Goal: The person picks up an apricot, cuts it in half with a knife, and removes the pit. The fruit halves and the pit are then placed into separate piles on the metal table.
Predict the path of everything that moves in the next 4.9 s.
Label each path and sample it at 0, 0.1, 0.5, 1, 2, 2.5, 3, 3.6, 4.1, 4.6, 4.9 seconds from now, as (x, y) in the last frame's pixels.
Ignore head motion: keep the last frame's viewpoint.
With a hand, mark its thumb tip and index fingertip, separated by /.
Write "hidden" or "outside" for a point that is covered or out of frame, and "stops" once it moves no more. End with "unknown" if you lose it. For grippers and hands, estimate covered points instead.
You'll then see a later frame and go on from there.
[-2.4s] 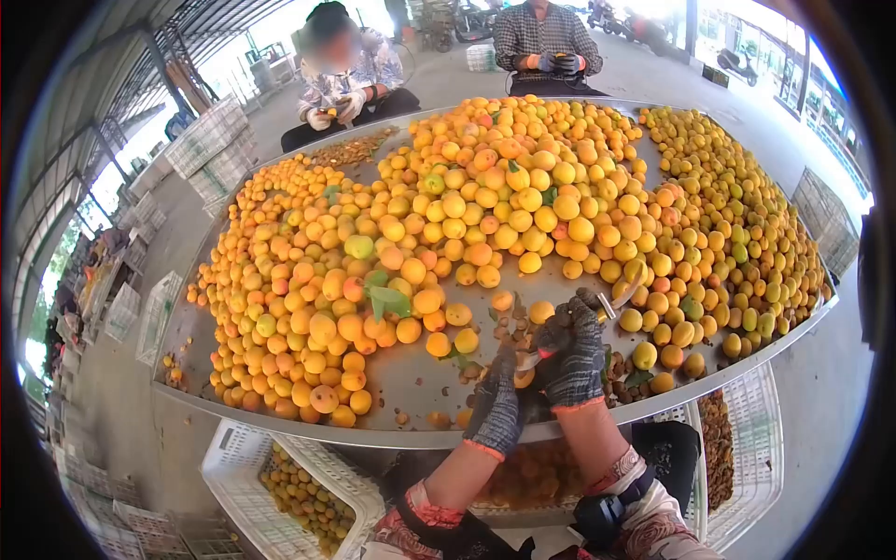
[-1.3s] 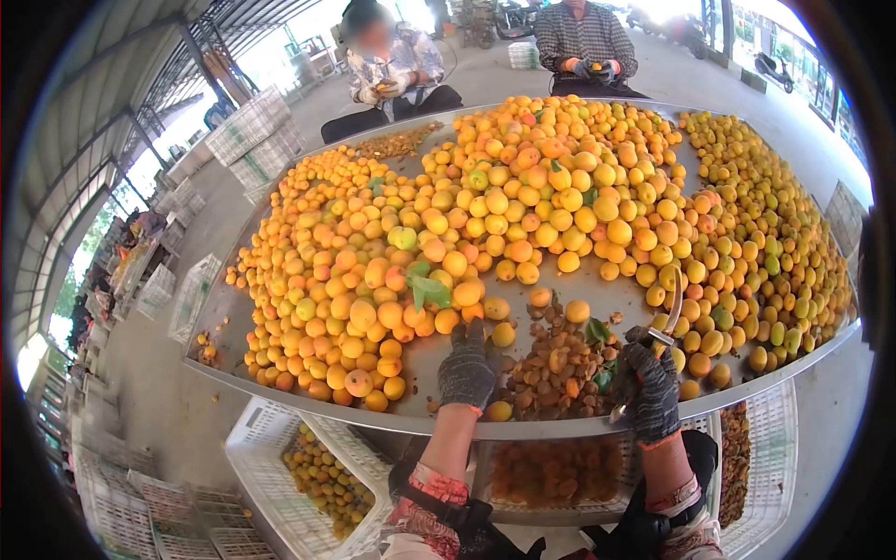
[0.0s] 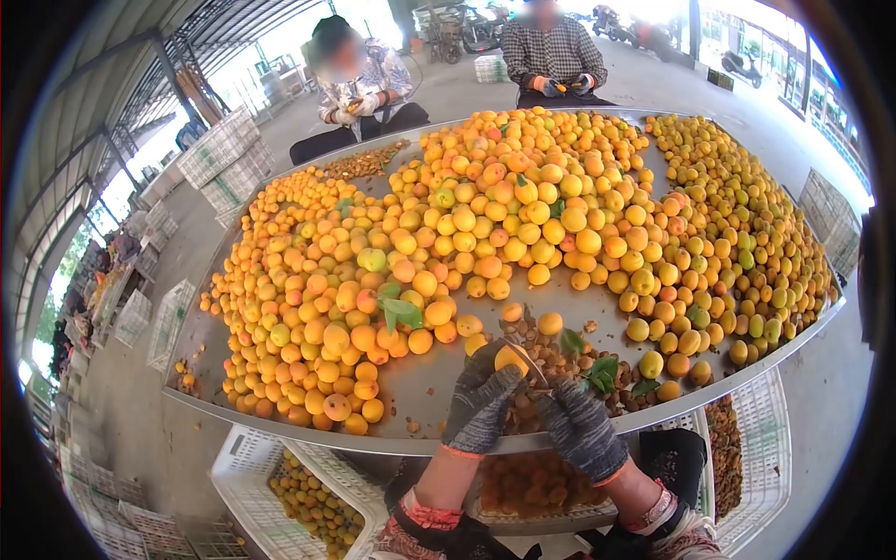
curved knife with red handle: (542, 385) (543, 387) (541, 388) (534, 377) (540, 377) (535, 378) (526, 383) (550, 366) (597, 362) (565, 432) (568, 369)
yellow-orange apricot: (511, 361) (512, 362) (517, 370) (515, 363) (526, 366) (521, 364) (520, 371) (543, 382) (512, 381) (509, 376) (519, 381)
left hand: (513, 370)/(507, 346) (516, 372)/(509, 349) (525, 382)/(519, 358) (508, 372)/(516, 360) (522, 373)/(522, 360) (512, 367)/(516, 357) (519, 373)/(521, 370) (524, 386)/(531, 379) (503, 378)/(521, 370) (493, 370)/(511, 362) (506, 368)/(526, 358)
right hand: (546, 415)/(540, 398) (545, 416)/(538, 399) (545, 425)/(537, 406) (535, 415)/(529, 390) (540, 406)/(538, 382) (530, 412)/(527, 389) (528, 430)/(522, 405) (531, 410)/(536, 360) (574, 394)/(570, 363) (560, 462)/(552, 420) (551, 394)/(551, 366)

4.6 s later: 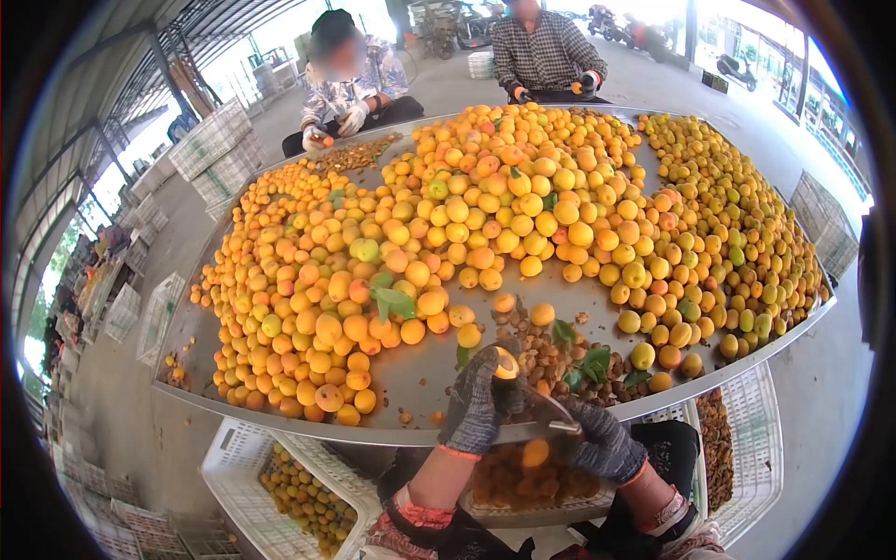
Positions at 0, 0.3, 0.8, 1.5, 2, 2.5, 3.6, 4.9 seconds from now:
curved knife with red handle: (560, 420) (563, 356) (534, 372) (563, 408) (606, 401) (570, 366) (551, 372) (553, 387)
yellow-orange apricot: (504, 364) (514, 369) (508, 380) (512, 383) hidden hidden hidden hidden
orange apricot: (413, 330) (413, 330) (413, 330) (413, 330) (413, 330) hidden (524, 351) (519, 361)
left hand: (488, 358)/(506, 351) (501, 356)/(520, 346) (508, 371)/(506, 358) (501, 366)/(510, 359) (560, 466)/(571, 451) (441, 343)/(417, 325) (520, 368)/(502, 331) (517, 380)/(510, 351)
right hand: (556, 451)/(547, 409) (547, 382)/(546, 353) (524, 399)/(522, 359) (552, 437)/(544, 402) (592, 430)/(588, 407) (571, 388)/(575, 364) (554, 401)/(551, 374) (560, 423)/(549, 396)

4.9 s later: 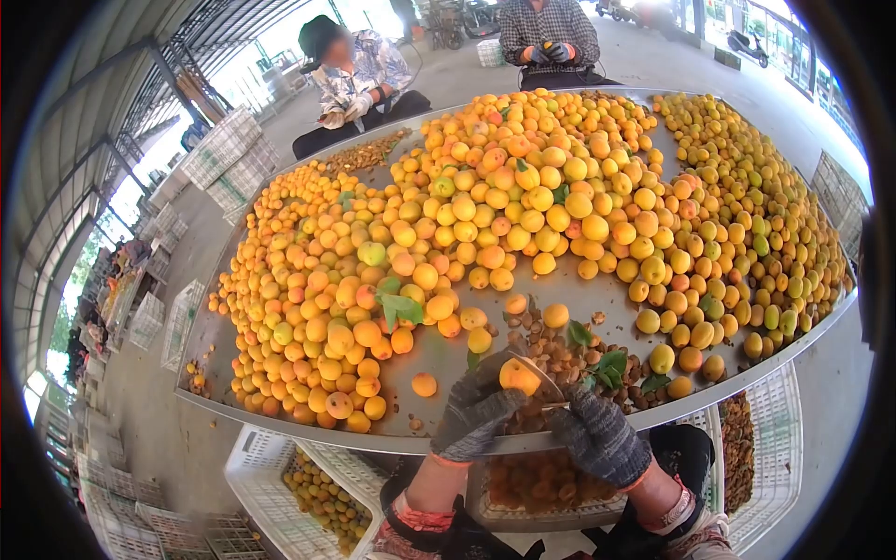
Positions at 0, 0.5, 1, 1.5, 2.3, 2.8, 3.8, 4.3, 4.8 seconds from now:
curved knife with red handle: (559, 400) (565, 403) (556, 396) (550, 391) (539, 386) (549, 385) (548, 382) (550, 383) (548, 393)
left hand: (519, 395)/(514, 362) (537, 411)/(537, 378) (535, 390)/(536, 369) (524, 379)/(526, 358) (515, 367)/(530, 356) (520, 377)/(518, 362) (531, 375)/(526, 360) (541, 387)/(539, 369) (553, 397)/(544, 378)
right hand: (565, 438)/(553, 411) (579, 435)/(566, 418) (565, 434)/(550, 415) (558, 424)/(544, 406) (540, 423)/(530, 404) (554, 424)/(543, 402) (550, 418)/(544, 387) (560, 427)/(547, 407) (558, 432)/(546, 413)

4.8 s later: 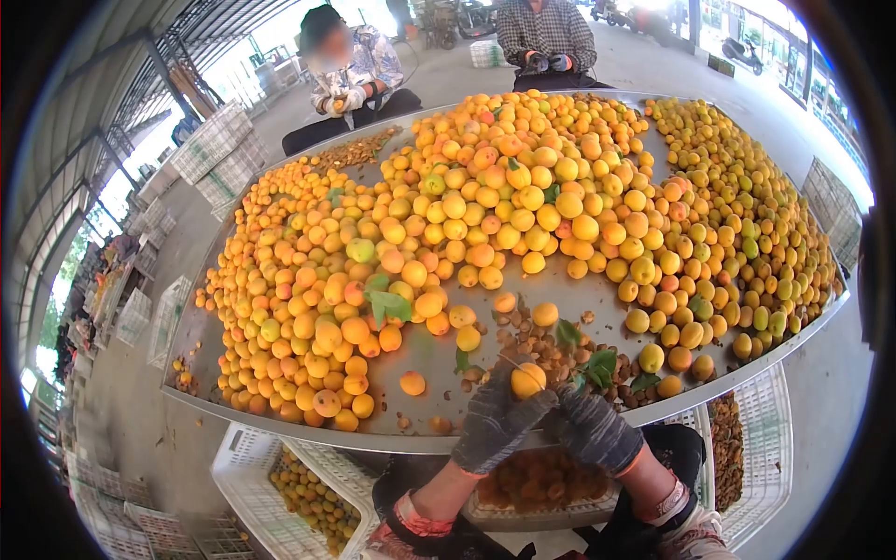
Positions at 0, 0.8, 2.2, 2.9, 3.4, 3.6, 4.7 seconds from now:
curved knife with red handle: (539, 391) (598, 372) (594, 368) (589, 377) (645, 329) (633, 333) (573, 296)
orange apricot: (528, 381) (514, 378) (562, 380) (546, 377) (515, 388) (515, 389) (530, 404)
left hand: (545, 394)/(535, 376) (510, 386)/(508, 365) (541, 420)/(540, 381) (549, 385)/(547, 360) (530, 374)/(524, 359) (523, 386)/(517, 366) (526, 399)/(526, 365)
right hand: (550, 430)/(537, 411) (587, 404)/(580, 380) (579, 391)/(575, 368) (566, 389)/(563, 372) (626, 329)/(615, 340) (608, 321)/(605, 318) (565, 297)/(552, 284)

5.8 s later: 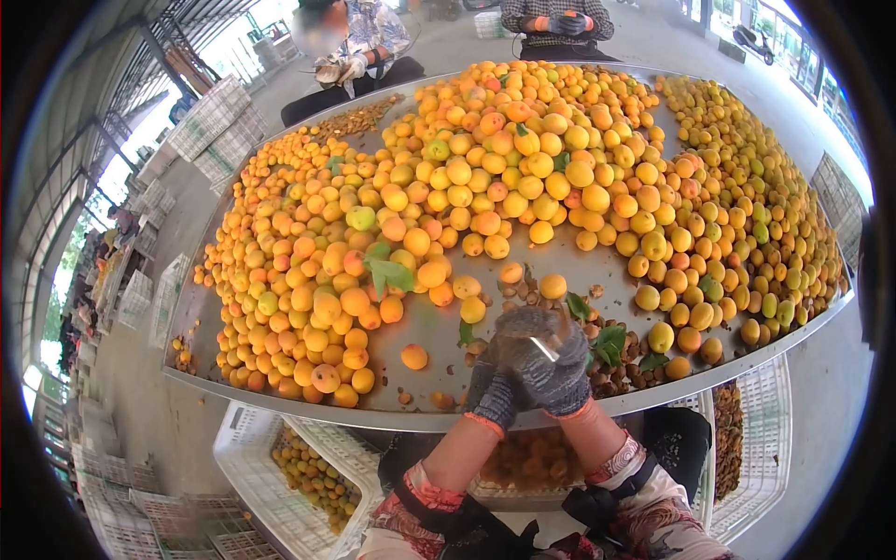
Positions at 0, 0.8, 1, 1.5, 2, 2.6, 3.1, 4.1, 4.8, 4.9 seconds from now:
curved knife with red handle: (543, 347) (520, 336) (532, 330) (578, 341) (598, 317) (582, 342) (580, 338) (553, 370) (546, 366) (545, 367)
red-blushed apricot: (414, 357) (414, 357) (414, 357) (414, 357) (414, 357) (415, 348) (492, 334) (515, 336) stops
left hand: (504, 328)/(518, 329) (496, 316)/(532, 325) (501, 323)/(521, 335) (529, 356)/(522, 328) (588, 441)/(593, 413) (425, 361)/(405, 333) (487, 344)/(481, 309) (508, 345)/(513, 327) (514, 369)/(523, 341) (513, 367)/(521, 340)
right hand: (502, 349)/(501, 322) (527, 366)/(524, 334) (528, 367)/(532, 335) (552, 359)/(553, 340) (575, 321)/(580, 313) (577, 364)/(575, 333) (577, 367)/(578, 332) (553, 401)/(553, 382) (542, 397)/(545, 373) (542, 398)/(545, 374)

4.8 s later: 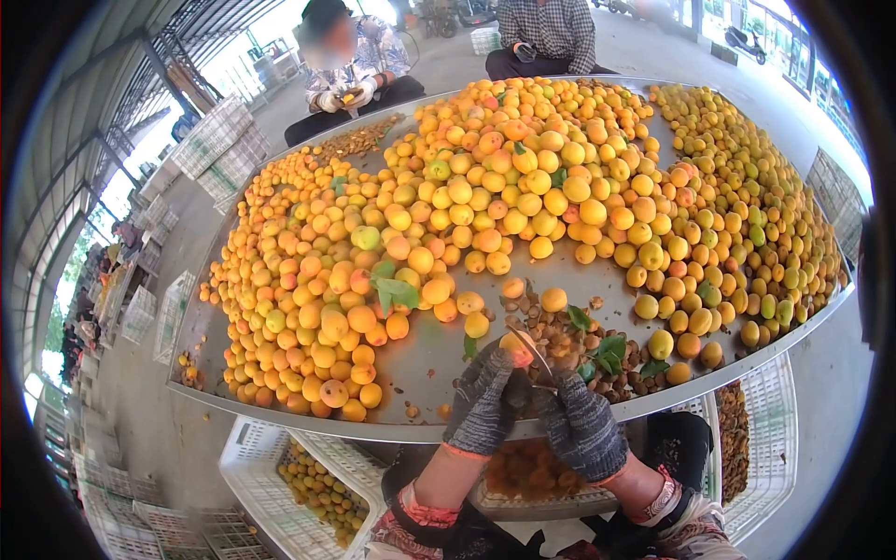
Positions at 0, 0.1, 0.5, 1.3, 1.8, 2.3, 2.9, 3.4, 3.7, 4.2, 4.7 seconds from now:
curved knife with red handle: (547, 375) (546, 376) (545, 377) (549, 367) (538, 369) (539, 370) (538, 370) (537, 371) (545, 368) (529, 372) (544, 390)
red-blushed apricot: (517, 350) (517, 351) (518, 353) (532, 356) (521, 357) (525, 359) (522, 358) (524, 361) (530, 362) (518, 354) (491, 343)
left hand: (517, 379)/(525, 352) (517, 378)/(524, 351) (516, 365)/(522, 350) (534, 363)/(537, 350) (511, 370)/(513, 355) (514, 367)/(515, 349) (515, 362)/(518, 347) (530, 365)/(528, 354) (529, 365)/(526, 356) (512, 356)/(521, 356) (484, 344)/(499, 352)

